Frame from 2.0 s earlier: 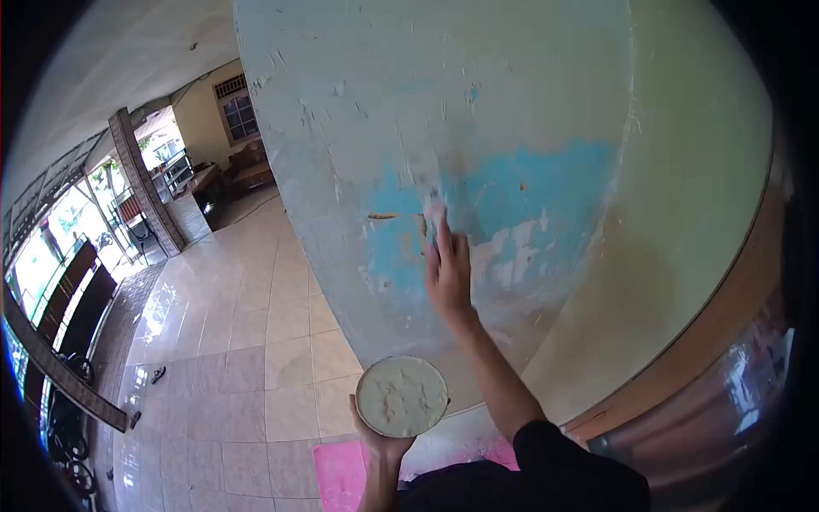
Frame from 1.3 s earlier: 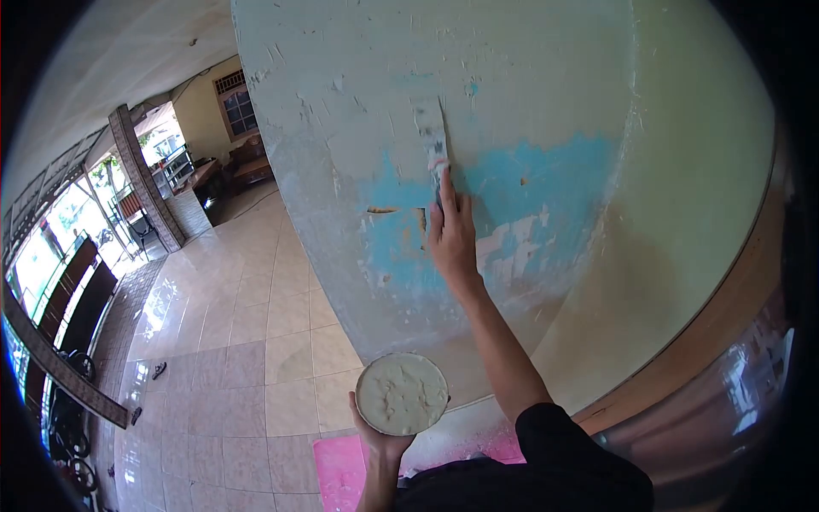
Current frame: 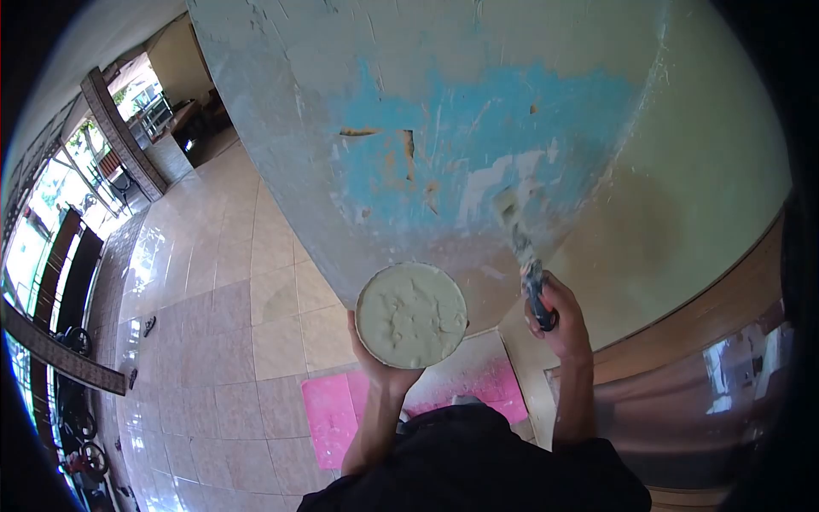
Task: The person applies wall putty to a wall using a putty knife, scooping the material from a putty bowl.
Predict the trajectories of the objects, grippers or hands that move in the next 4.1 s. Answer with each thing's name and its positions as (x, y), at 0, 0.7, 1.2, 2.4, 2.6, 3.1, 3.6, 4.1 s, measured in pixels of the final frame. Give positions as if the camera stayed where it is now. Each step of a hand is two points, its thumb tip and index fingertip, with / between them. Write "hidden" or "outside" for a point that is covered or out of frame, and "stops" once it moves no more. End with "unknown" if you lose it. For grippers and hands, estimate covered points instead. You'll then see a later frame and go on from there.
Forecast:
round putty bowl: (411, 316) (444, 325) (439, 323) (436, 320) (434, 321) (424, 325) (419, 325) (419, 319)
putty knife: (529, 262) (515, 317) (503, 313) (513, 300) (522, 296) (502, 289) (538, 164) (503, 134)
left hand: (348, 315)/(394, 287) (384, 314)/(431, 294) (378, 312)/(427, 292) (375, 311)/(424, 290) (375, 312)/(426, 291) (362, 319)/(412, 294) stops
right hand: (552, 282)/(527, 272) (537, 316)/(538, 306) (528, 311)/(528, 304) (534, 313)/(541, 302) (546, 310)/(549, 300) (526, 307)/(507, 305) (537, 202)/(539, 174) (491, 173)/(508, 149)

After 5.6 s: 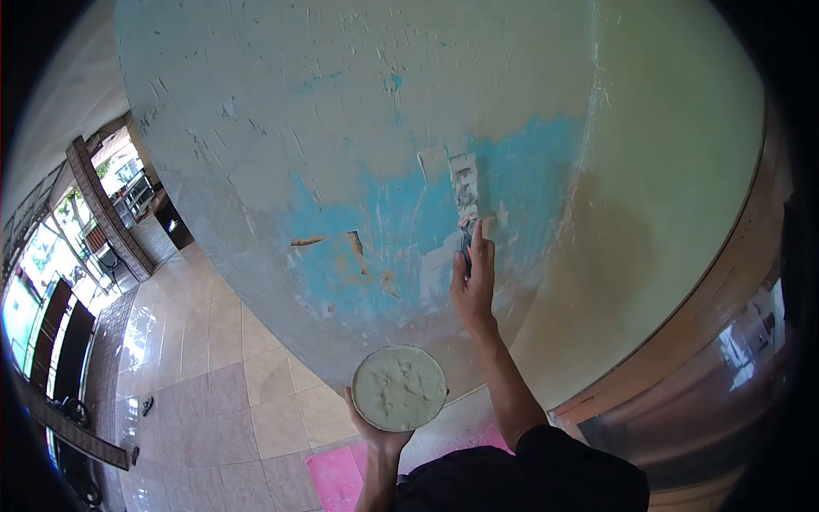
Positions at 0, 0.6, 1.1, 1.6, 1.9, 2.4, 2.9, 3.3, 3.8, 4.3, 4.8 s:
round putty bowl: (399, 389) (394, 391) (392, 397) (393, 402) (391, 403) (390, 402) (389, 402) (389, 403) (393, 402) stops
putty knife: (467, 218) (450, 235) (444, 228) (430, 221) (430, 255) (455, 241) (453, 255) (447, 227) (456, 220) (458, 213) (451, 200)
left hand: (345, 389)/(385, 363) (339, 395)/(378, 366) (339, 400)/(377, 371) (340, 404)/(380, 376) (339, 407)/(377, 378) (335, 406)/(377, 376) (335, 405)/(375, 376) (336, 405)/(377, 375) (338, 404)/(379, 374) stops
right hand: (459, 252)/(477, 219) (444, 272)/(457, 238) (439, 265)/(454, 232) (427, 262)/(440, 226) (430, 292)/(439, 261) (455, 278)/(464, 250) (448, 286)/(456, 257) (448, 267)/(457, 237) (456, 258)/(466, 229) (456, 252)/(467, 221) (453, 243)/(464, 210)

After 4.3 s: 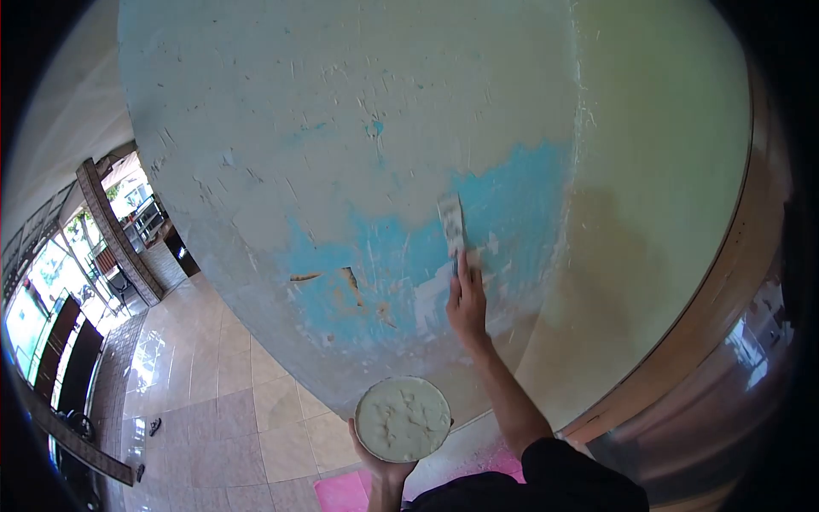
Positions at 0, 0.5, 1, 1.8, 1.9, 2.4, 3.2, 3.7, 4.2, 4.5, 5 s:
round putty bowl: (402, 419) (402, 420) (399, 422) (396, 423) (394, 423) (392, 421) (423, 427) (417, 433) (406, 425) (403, 416) (397, 415)
putty knife: (454, 241) (447, 229) (427, 210) (441, 278) (445, 287) (433, 275) (488, 424) (466, 438) (458, 424) (454, 387) (439, 195)
left hand: (349, 421)/(386, 392) (347, 423)/(385, 394) (346, 425)/(386, 396) (342, 427)/(380, 398) (341, 427)/(380, 396) (338, 427)/(376, 398) (365, 425)/(412, 403) (361, 432)/(406, 411) (350, 425)/(391, 403) (349, 416)/(389, 392) (343, 418)/(383, 392)
right hand: (455, 278)/(464, 248) (451, 270)/(459, 238) (432, 259)/(440, 222) (443, 314)/(449, 286) (447, 322)/(452, 295) (438, 318)/(444, 289) (515, 423)/(512, 415) (487, 437)/(484, 431) (483, 424)/(479, 426) (479, 397)/(471, 399) (442, 242)/(454, 211)

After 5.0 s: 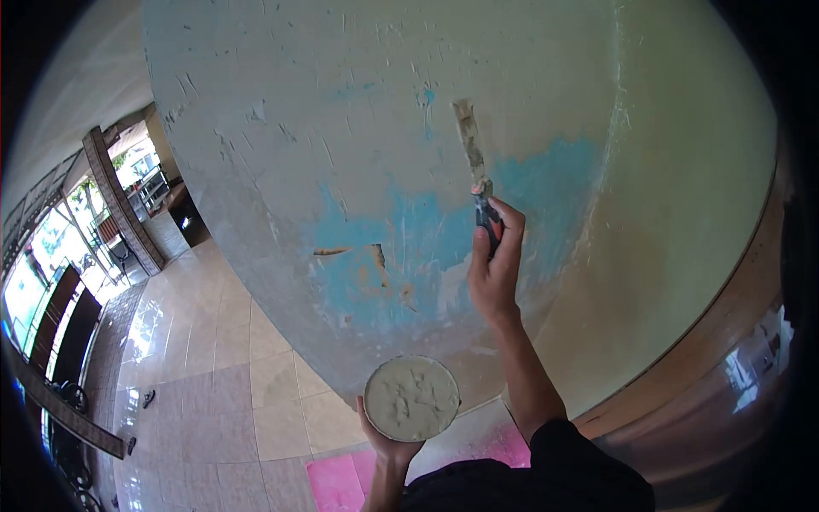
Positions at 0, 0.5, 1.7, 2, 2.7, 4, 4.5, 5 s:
putty knife: (480, 180) (457, 201) (439, 184) (450, 187) (465, 195) (455, 184) (461, 210) (449, 250)
right hand: (479, 227)/(494, 198) (452, 242)/(468, 214) (439, 225)/(450, 196) (445, 227)/(459, 201) (474, 220)/(463, 206) (473, 210)/(464, 204) (477, 231)/(469, 226) (460, 265)/(459, 258)

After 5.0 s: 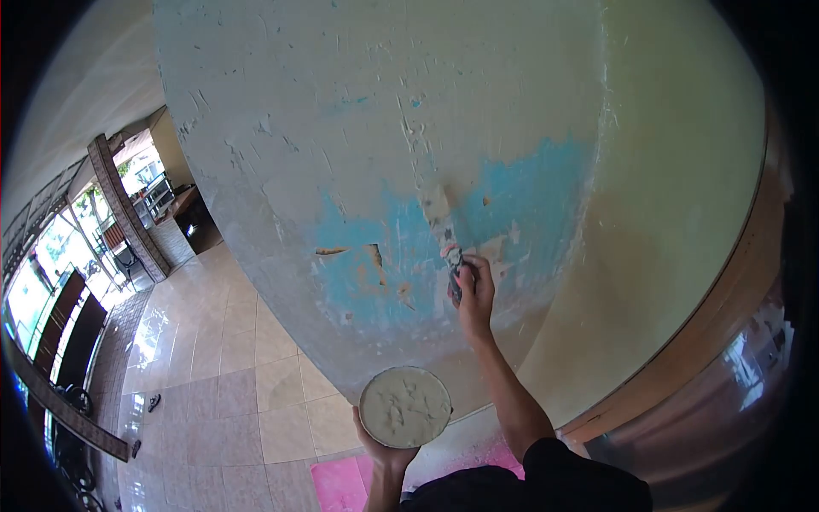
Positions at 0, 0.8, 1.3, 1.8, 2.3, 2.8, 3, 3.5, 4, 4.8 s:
round putty bowl: (404, 407) (407, 406) (406, 406) (410, 405) (411, 405) (409, 406) (410, 406) (411, 406) (406, 408) (420, 380)
putty knife: (448, 248) (433, 215) (445, 225) (452, 220) (448, 228) (457, 242) (441, 255) (447, 273) (464, 259) (501, 407)
right hand: (458, 263)/(458, 256) (434, 251)/(449, 223) (442, 262)/(461, 236) (447, 256)/(467, 231) (443, 265)/(462, 240) (452, 275)/(471, 251) (447, 288)/(461, 266) (452, 299)/(461, 277) (479, 284)/(460, 269) (524, 413)/(523, 397)

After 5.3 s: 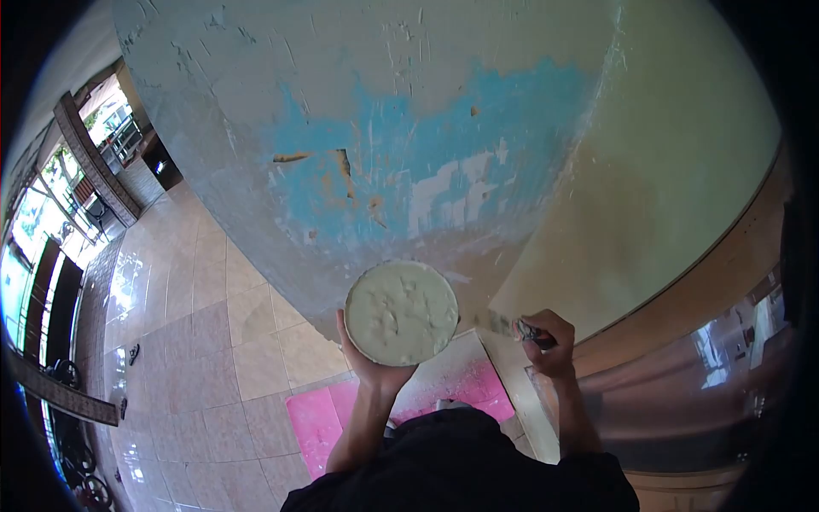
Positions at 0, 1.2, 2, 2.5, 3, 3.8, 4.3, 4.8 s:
round putty bowl: (401, 314) (373, 333) (374, 332) hidden hidden (375, 332) hidden hidden
putty knife: (514, 329) (424, 119) (430, 110) (430, 112) (430, 124) (418, 178) stops
left hand: (337, 313)/(381, 285) (313, 340)/(355, 308) (317, 340)/(356, 307) unknown
right hand: (519, 340)/(522, 320) (418, 157)/(438, 119) (425, 151)/(446, 112) (426, 155)/(447, 116) (422, 163)/(443, 123) (417, 213)/(431, 182) stops

